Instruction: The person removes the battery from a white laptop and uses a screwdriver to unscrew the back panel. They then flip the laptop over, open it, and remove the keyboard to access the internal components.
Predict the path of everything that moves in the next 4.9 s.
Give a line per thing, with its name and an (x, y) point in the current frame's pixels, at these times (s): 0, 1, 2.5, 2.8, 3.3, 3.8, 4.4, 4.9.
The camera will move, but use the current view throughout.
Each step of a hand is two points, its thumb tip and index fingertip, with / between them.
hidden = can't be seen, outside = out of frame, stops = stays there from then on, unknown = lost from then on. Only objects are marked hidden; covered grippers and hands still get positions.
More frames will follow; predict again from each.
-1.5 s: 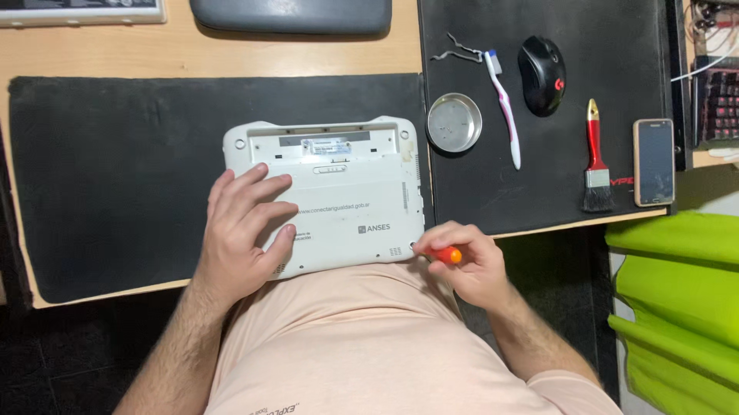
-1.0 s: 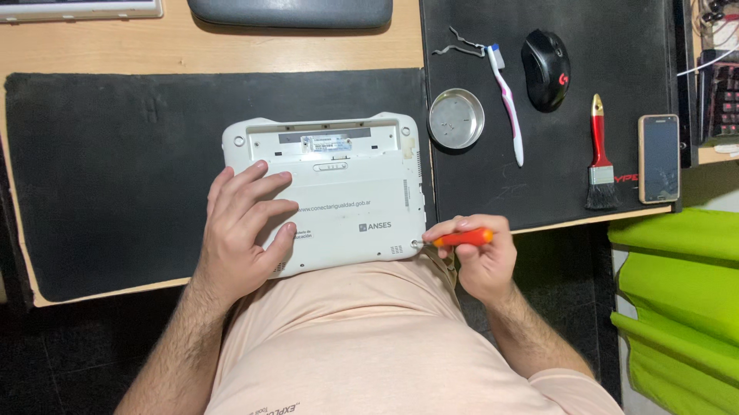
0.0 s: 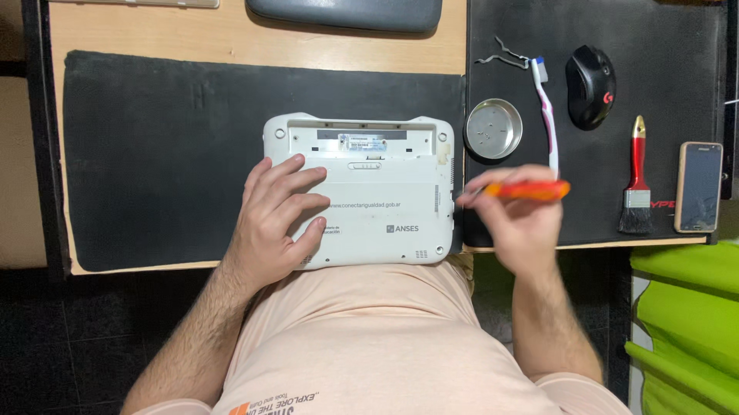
red and orange screwdriver: (520, 190) (443, 266) (434, 272) (430, 271) (427, 273) stops
right hand: (470, 195)/(502, 182) (422, 267)/(435, 259) (430, 287)/(445, 274) (426, 283)/(442, 271) (422, 290)/(434, 277) (427, 283)/(422, 275) (426, 299)/(435, 280) (435, 288)/(410, 281)

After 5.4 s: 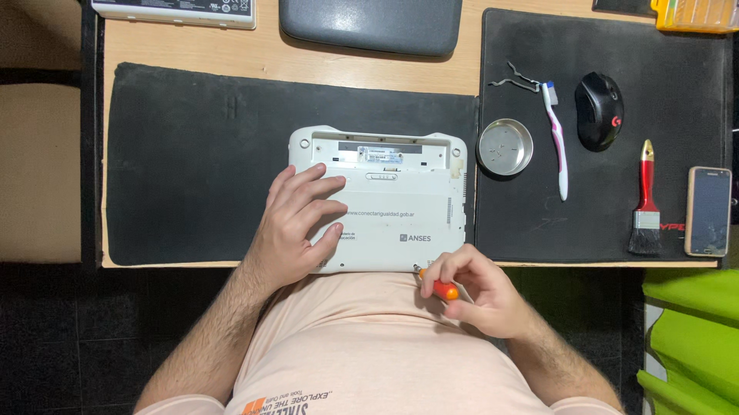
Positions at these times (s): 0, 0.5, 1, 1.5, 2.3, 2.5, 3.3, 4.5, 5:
red and orange screwdriver: (440, 287) (440, 281) (440, 286) (439, 280) (444, 282) (445, 279) (442, 272) (564, 163) (468, 213)
right hand: (440, 309)/(433, 286) (445, 288)/(425, 283) (437, 309)/(437, 283) (450, 283)/(418, 277) (443, 303)/(437, 278) (457, 284)/(422, 277) (423, 277)/(423, 261) (541, 151)/(544, 150) (465, 212)/(470, 206)

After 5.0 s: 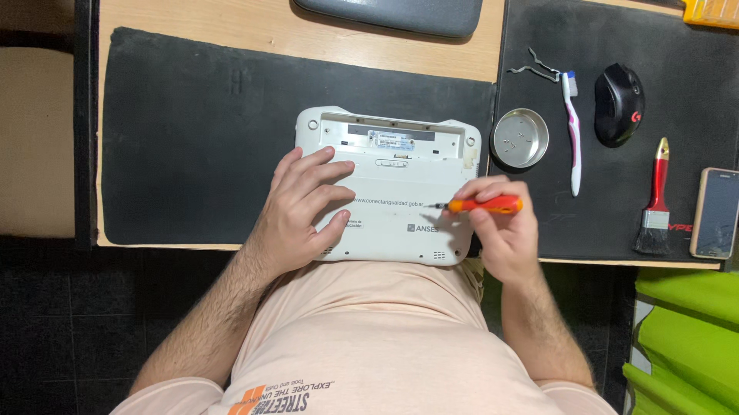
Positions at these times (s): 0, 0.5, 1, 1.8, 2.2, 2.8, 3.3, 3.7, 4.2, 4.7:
white laptop: (385, 187) (384, 186) (386, 169) stops
red and orange screwdriver: (480, 205) (461, 221) (462, 231) (386, 235) (362, 237) (347, 256) (357, 253) (346, 259) (344, 256) (347, 263)
left hand: (350, 212)/(353, 199) (347, 204)/(356, 192) (345, 190)/(350, 185) (345, 199)/(349, 193) stops
right hand: (477, 203)/(483, 197) (455, 229)/(491, 202) (447, 234)/(487, 213) (375, 241)/(396, 221) (353, 243)/(364, 233) (344, 267)/(337, 272) (359, 258)/(345, 256) (346, 269)/(339, 275) (346, 269)/(337, 270) (343, 272)/(334, 254)

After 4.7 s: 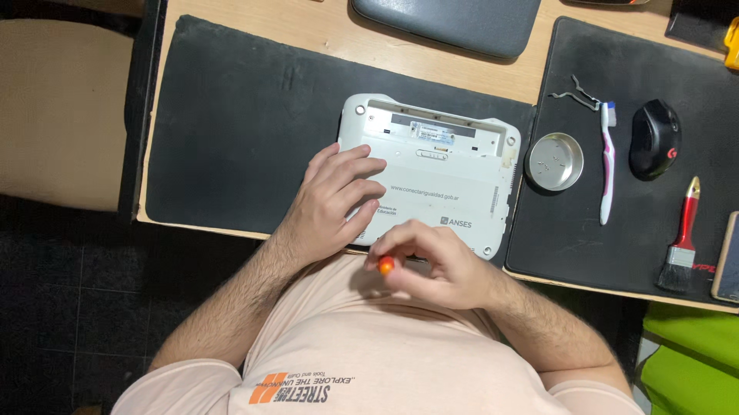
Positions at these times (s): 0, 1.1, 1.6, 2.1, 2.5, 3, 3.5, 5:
red and orange screwdriver: (385, 264) (389, 263) (384, 263) (384, 264) (385, 263) (384, 260) (403, 254) (433, 204)
left hand: (377, 202)/(381, 195) (378, 201)/(382, 195) (378, 203)/(382, 195) (378, 203)/(382, 195) (378, 203)/(381, 195) (378, 202)/(380, 196) (378, 203)/(381, 195) (353, 240)/(345, 195)
right hand: (380, 272)/(373, 254) (372, 287)/(372, 261) (377, 282)/(362, 260) (376, 273)/(367, 263) (381, 270)/(357, 258) (374, 275)/(367, 256) (381, 260)/(378, 244) (425, 211)/(448, 184)

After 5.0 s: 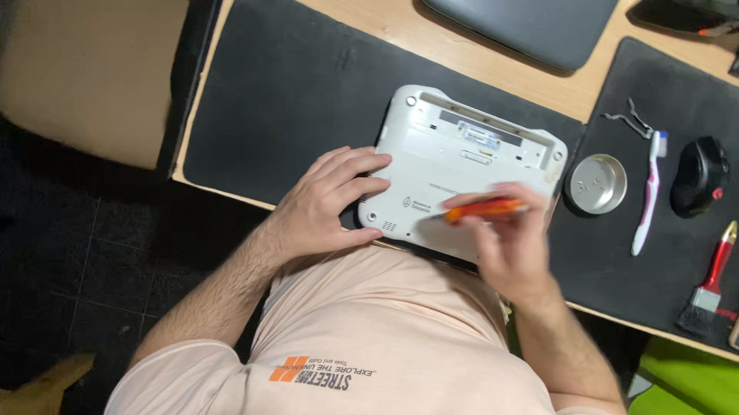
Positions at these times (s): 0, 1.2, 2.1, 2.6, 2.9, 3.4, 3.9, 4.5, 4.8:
red and orange screwdriver: (478, 210) (376, 225) (375, 235) (381, 232) (378, 237) (374, 233) (369, 235) (375, 224) (392, 215)
right hand: (467, 216)/(498, 193) (367, 242)/(372, 230) (379, 225)/(357, 235) (364, 250)/(363, 228) (363, 263)/(362, 229) (370, 235)/(355, 231) (365, 240)/(357, 233) (376, 226)/(359, 223) (384, 229)/(365, 214)

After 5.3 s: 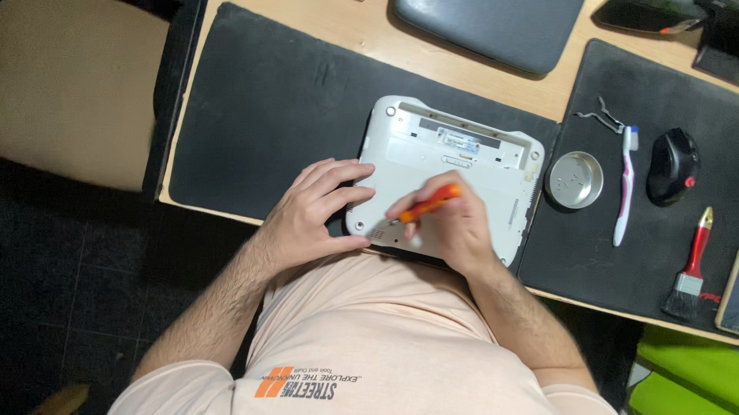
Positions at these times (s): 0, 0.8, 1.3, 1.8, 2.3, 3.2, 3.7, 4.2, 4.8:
red and orange screwdriver: (427, 205) (650, 205) (596, 221) (589, 201) (587, 204) (611, 207) (556, 181) (556, 176) (543, 174)
left hand: (375, 245)/(374, 195) (371, 209)/(371, 192) (395, 167)/(381, 118) (414, 170)/(388, 103) (409, 170)/(389, 103) (407, 173)/(387, 105) (405, 179)/(387, 111) (404, 171)/(389, 111) (423, 206)/(413, 138)
right hand: (458, 200)/(416, 200) (632, 188)/(637, 198) (583, 213)/(560, 215) (573, 196)/(553, 202) (568, 197)/(547, 206) (598, 201)/(574, 211) (524, 175)/(544, 172) (526, 172)/(569, 164) (523, 169)/(557, 164)

